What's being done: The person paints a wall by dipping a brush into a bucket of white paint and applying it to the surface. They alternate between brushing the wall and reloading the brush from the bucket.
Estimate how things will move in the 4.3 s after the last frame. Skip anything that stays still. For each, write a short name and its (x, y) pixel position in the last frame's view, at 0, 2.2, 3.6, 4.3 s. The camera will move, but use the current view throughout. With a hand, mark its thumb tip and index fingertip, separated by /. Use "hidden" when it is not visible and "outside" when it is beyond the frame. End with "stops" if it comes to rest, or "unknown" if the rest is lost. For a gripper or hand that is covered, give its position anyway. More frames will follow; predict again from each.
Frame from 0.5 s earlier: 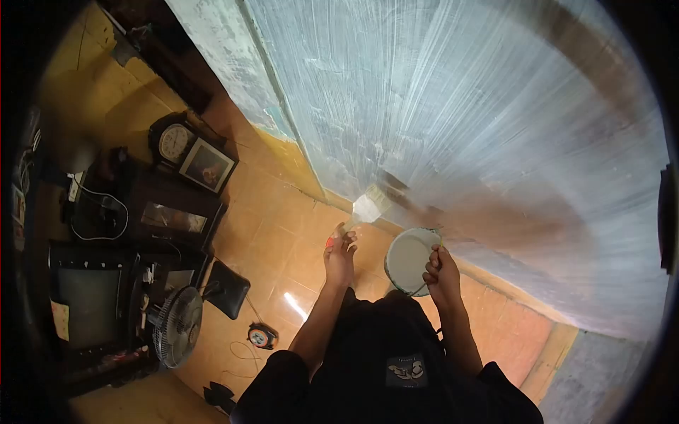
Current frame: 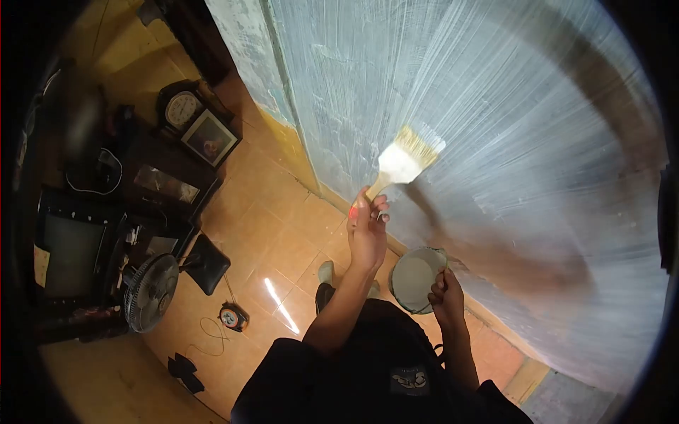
wide paintbrush with red-tipped handle: (399, 165) (384, 232) (386, 219) (353, 211)
small paint bucket: (418, 281) hidden (417, 309) (405, 307)
left hand: (358, 201)/(366, 187) (373, 241)/(379, 242) (367, 242)/(376, 240) (336, 224)/(343, 225)

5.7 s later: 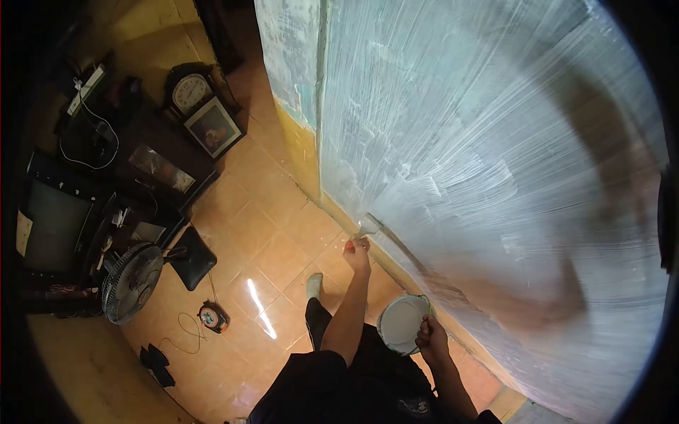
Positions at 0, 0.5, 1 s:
wide paintbrush with red-tipped handle: (365, 228) (496, 166) (429, 251)
small paint bucket: (404, 323) (409, 321) (423, 330)
left hand: (353, 237)/(359, 239) (436, 210)/(440, 191) (390, 254)/(398, 247)

